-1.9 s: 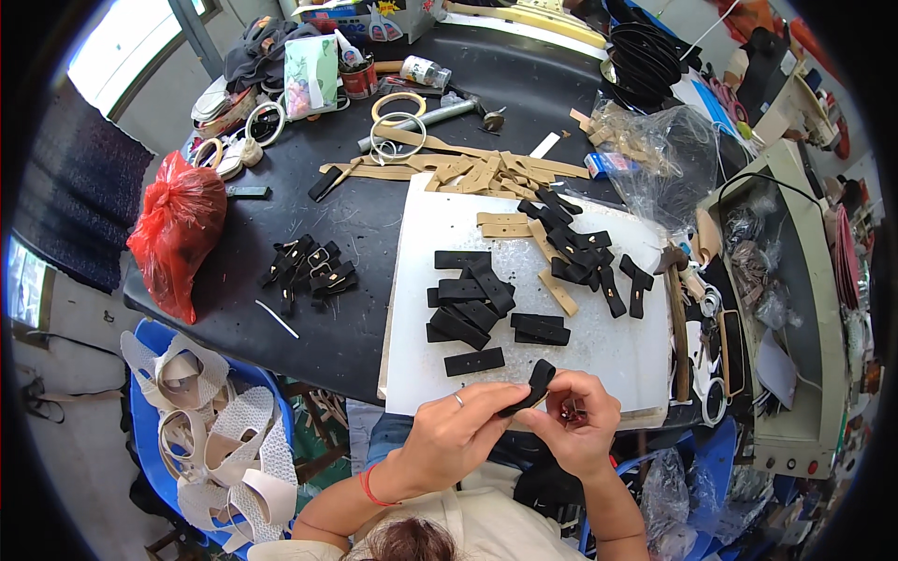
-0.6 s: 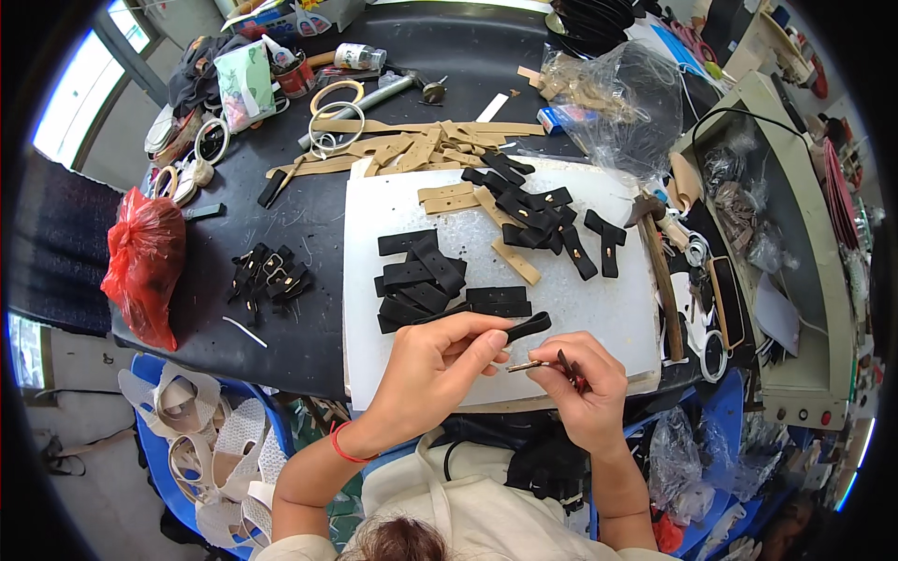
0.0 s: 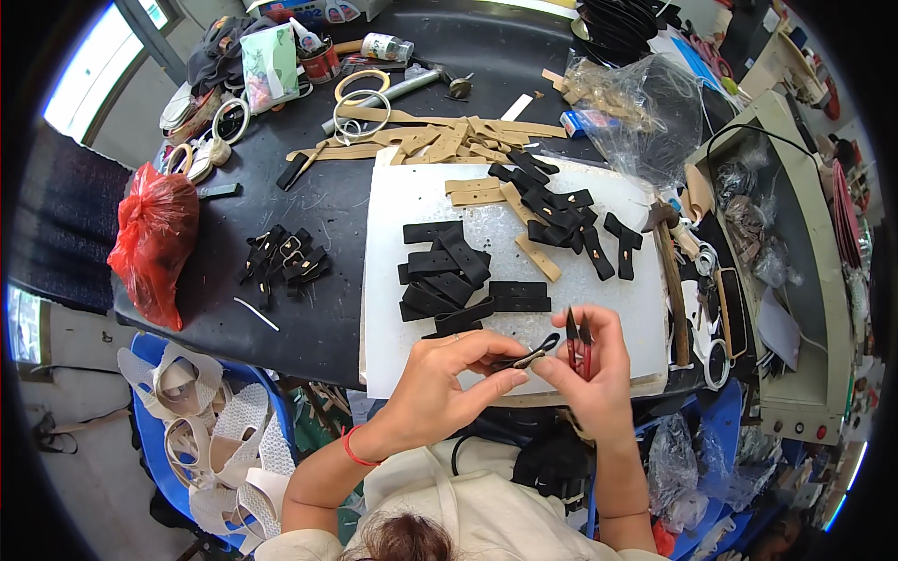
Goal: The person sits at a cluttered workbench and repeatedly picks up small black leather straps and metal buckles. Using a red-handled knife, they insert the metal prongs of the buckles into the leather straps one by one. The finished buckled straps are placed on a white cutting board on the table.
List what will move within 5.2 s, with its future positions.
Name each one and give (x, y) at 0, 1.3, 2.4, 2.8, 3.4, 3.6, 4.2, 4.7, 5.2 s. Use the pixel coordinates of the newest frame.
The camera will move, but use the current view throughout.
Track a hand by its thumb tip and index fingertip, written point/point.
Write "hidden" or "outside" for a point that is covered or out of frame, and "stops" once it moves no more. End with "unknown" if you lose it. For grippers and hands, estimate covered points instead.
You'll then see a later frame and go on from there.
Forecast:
red-handled thread snips: (578, 345) (576, 347) (567, 370) (554, 386) (616, 279) hidden hidden hidden (533, 354)
black leather strap: (528, 355) (504, 352) (487, 355) (494, 362) (271, 266) hidden hidden hidden hidden
metal buckle: (528, 360) (524, 353) (512, 356) (502, 362) (289, 248) (297, 252) stops
black leather strap: (596, 252) (596, 252) (596, 252) (596, 252) (597, 248) (525, 335) (504, 332) (493, 349) (460, 329)
metal buckle: (598, 254) (598, 254) (598, 254) (598, 254) (600, 253) (529, 335) (512, 342) (496, 354) (458, 326)
left hand: (515, 376)/(520, 351) (497, 361)/(502, 332) (501, 364)/(496, 341) (477, 364)/(484, 334) (276, 260)/(270, 246) (436, 334)/(440, 290) (487, 353)/(496, 320) (489, 366)/(490, 337) (448, 329)/(466, 313)
right hand: (542, 351)/(554, 326) (532, 354)/(534, 330) (517, 359)/(513, 343) (498, 377)/(503, 339) (602, 272)/(611, 251) (555, 348)/(546, 316) (515, 356)/(535, 330) (508, 350)/(523, 330) (518, 359)/(537, 332)

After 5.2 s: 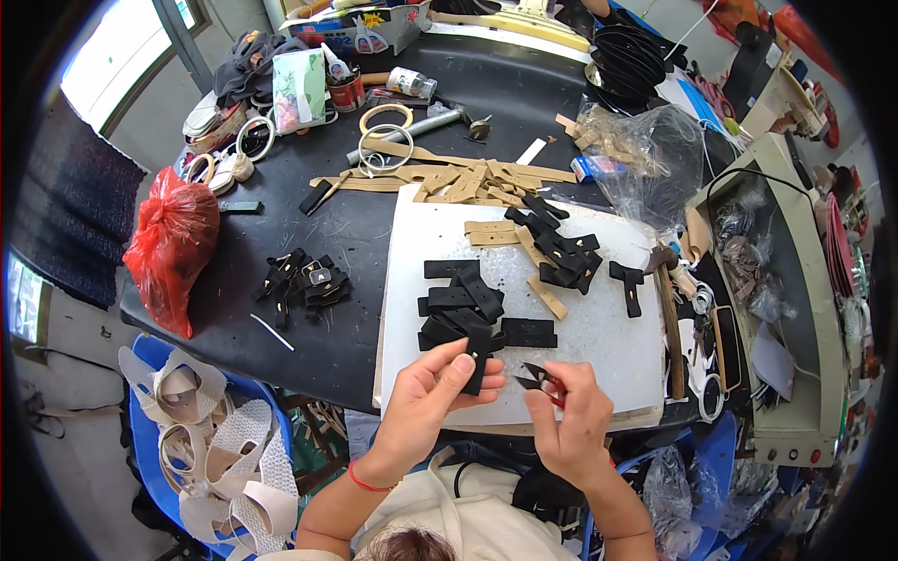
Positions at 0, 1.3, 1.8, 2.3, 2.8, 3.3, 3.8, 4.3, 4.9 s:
red-handled thread snips: (543, 384) (514, 388) (556, 386) (532, 406) (583, 377) (619, 372) (577, 410) (582, 406) (571, 419)
black leather strap: (477, 359) (493, 382) (503, 386) (504, 381) (488, 280) stops
metal buckle: (476, 356) (496, 383) (512, 384) (510, 388) (562, 386) (594, 366) (540, 397) (542, 396) (534, 398)
black leather strap: (529, 338) (529, 338) (529, 338) (529, 338) (529, 338) (566, 339) (528, 377) (532, 388) (534, 387)
left hand: (466, 359)/(482, 345) (484, 398)/(497, 367) (495, 402)/(509, 368) (491, 404)/(503, 377) (500, 328)/(517, 312) (526, 355)/(543, 327) (512, 387)/(522, 361) (522, 413)/(529, 381) (510, 409)/(528, 376)
right hand: (528, 389)/(548, 365) (505, 401)/(520, 383) (521, 395)/(527, 368) (506, 401)/(518, 364) (555, 381)/(561, 380) (596, 374)/(594, 366) (542, 411)/(547, 390) (543, 405)/(550, 383) (534, 412)/(547, 391)

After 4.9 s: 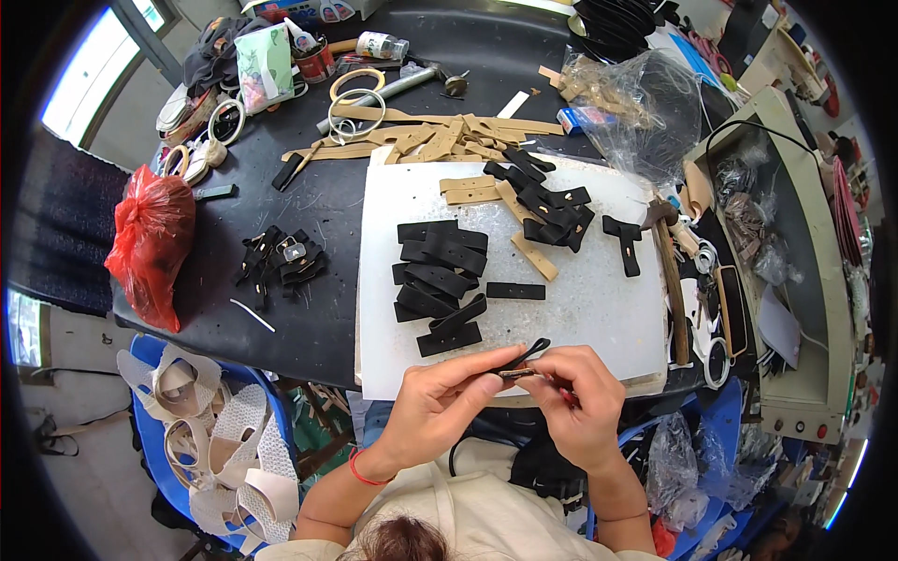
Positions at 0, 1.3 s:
red-handled thread snips: (564, 393) (561, 336)
metal buckle: (516, 373) (501, 353)
black leather strap: (522, 358) (504, 352)
left hand: (496, 383)/(515, 345) (489, 363)/(490, 341)
right hand: (524, 385)/(536, 361) (519, 355)/(523, 337)

